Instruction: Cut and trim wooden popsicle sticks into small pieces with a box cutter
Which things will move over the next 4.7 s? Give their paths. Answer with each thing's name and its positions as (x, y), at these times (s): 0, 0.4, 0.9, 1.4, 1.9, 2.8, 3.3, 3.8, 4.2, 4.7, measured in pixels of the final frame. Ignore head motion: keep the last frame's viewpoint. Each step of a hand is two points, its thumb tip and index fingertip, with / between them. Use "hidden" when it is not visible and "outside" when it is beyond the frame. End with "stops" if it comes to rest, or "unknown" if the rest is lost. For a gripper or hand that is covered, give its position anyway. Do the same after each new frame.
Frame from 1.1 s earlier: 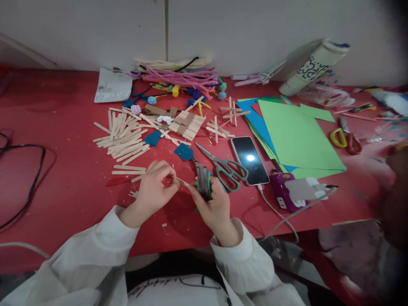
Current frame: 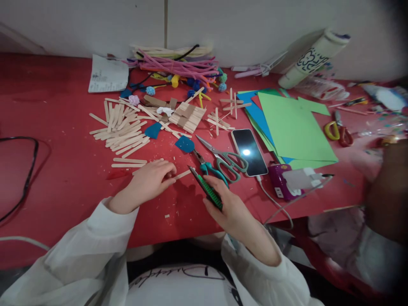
green box cutter: (207, 189) (205, 190) (200, 189) (198, 188) (194, 185) (205, 181) (208, 186) (204, 189) (200, 189) (191, 179)
left hand: (175, 178)/(173, 177) (178, 178)/(180, 177) (177, 178)/(179, 180) (176, 177)/(179, 181) stops
right hand: (208, 198)/(203, 175) (209, 196)/(199, 182) (206, 195)/(195, 180) (206, 195)/(197, 180) (208, 201)/(195, 180) (210, 184)/(195, 173) (210, 188)/(202, 177) (208, 193)/(198, 179) (205, 195)/(198, 180) (206, 193)/(193, 179)

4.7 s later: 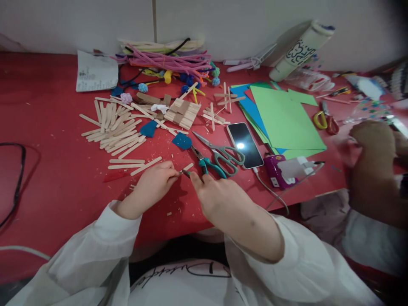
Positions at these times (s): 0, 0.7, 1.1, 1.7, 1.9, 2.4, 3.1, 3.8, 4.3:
green box cutter: (191, 176) (205, 182) (208, 186) (199, 186) (194, 182) (190, 176) (207, 183) (203, 181) (190, 176)
right hand: (207, 188)/(192, 175) (209, 184)/(199, 175) (212, 190)/(203, 177) (208, 195)/(198, 178) (210, 200)/(196, 179) (209, 187)/(194, 173) (211, 183)/(200, 175) (210, 187)/(198, 173) (207, 188)/(194, 178)

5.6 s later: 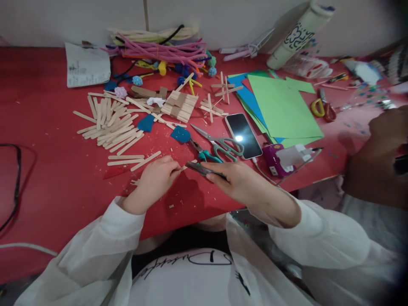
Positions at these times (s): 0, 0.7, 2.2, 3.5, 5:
green box cutter: (203, 170) (189, 167) (203, 170) (197, 170) (197, 171)
right hand: (211, 174)/(197, 164) (205, 175)/(200, 179) (210, 172)/(198, 163) (209, 175)/(198, 168) (206, 176)/(198, 168)

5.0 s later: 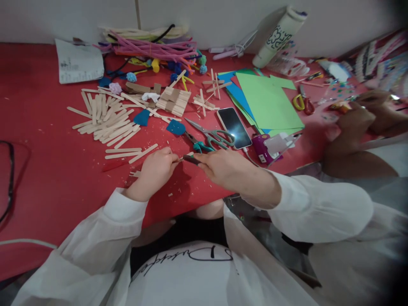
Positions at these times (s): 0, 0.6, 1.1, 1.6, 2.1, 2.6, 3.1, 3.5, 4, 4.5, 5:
wooden popsicle stick: (181, 159) (181, 160) (180, 161) (182, 159) (184, 163) (168, 117) (163, 123) (166, 122) (176, 127) (182, 130) (178, 122)
green box cutter: (193, 160) (188, 158) (196, 160) (209, 170) (207, 149) (180, 134) (173, 147) (179, 150) stops
left hand: (176, 162)/(177, 164) (176, 161)/(176, 166) (175, 161)/(176, 164) (177, 161)/(177, 163) (174, 164)/(175, 166) (168, 124)/(165, 125) (165, 130)/(159, 132) (171, 127)/(163, 130) (172, 136)/(171, 138) (177, 141)/(177, 143) (177, 134)/(170, 134)
right hand: (201, 163)/(194, 157) (203, 159)/(196, 164) (201, 160)/(198, 168) (207, 165)/(198, 161) (210, 157)/(207, 141) (177, 137)/(170, 125) (171, 149)/(165, 135) (175, 143)/(168, 136) (178, 134)/(175, 137) (182, 136)/(185, 139) (183, 128)/(184, 136)

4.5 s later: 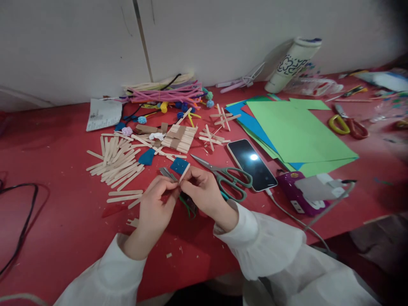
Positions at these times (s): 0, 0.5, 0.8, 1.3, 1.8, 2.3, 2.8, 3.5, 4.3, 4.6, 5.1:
wooden popsicle stick: (182, 176) (176, 170) (177, 171) (178, 171) (180, 172) (181, 171) (182, 171) (176, 170) (181, 173) (182, 174) (173, 171)
left hand: (177, 188)/(178, 191) (175, 182)/(169, 181) (175, 184)/(168, 182) (175, 185)/(168, 183) (177, 183)/(172, 179) (179, 185)/(179, 179) (177, 184)/(176, 181) (173, 180)/(172, 177) (179, 186)/(179, 184) (180, 182)/(177, 183) (172, 178)/(170, 179)
right hand: (183, 184)/(185, 188) (181, 178)/(182, 187) (176, 179)/(177, 182) (178, 178)/(177, 183) (180, 175)/(179, 181) (180, 177)/(179, 180) (180, 178)/(179, 184) (181, 178)/(183, 182) (182, 179)/(181, 186) (182, 181)/(181, 189) (181, 179)/(180, 182)

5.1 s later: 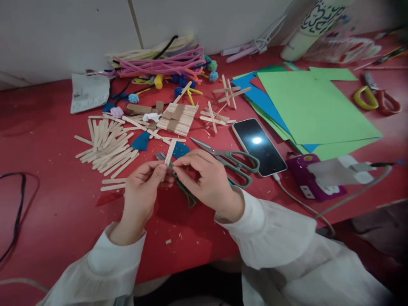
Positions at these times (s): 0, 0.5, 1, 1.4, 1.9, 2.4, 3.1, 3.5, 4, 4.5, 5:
wooden popsicle stick: (168, 156) (174, 158) (174, 159) (174, 165) (176, 171) (171, 160) (177, 159) (178, 160) (181, 162) (181, 162) (172, 156)
left hand: (167, 164)/(166, 165) (171, 169)/(172, 167) (175, 171)/(169, 166) (172, 170)/(171, 169) (172, 169)/(173, 177) (167, 167)/(164, 166) (174, 172)/(173, 166) (175, 176)/(177, 171) (180, 175)/(178, 170) (179, 174)/(177, 171) (171, 169)/(169, 165)
right hand: (177, 166)/(175, 170) (176, 166)/(175, 169) (175, 168)/(176, 174) (184, 157)/(182, 165) (178, 159)/(183, 160) (177, 162)/(185, 160) (179, 167)/(176, 169) (181, 167)/(178, 175) (184, 170)/(185, 179) (183, 172)/(186, 180) (179, 166)/(176, 168)

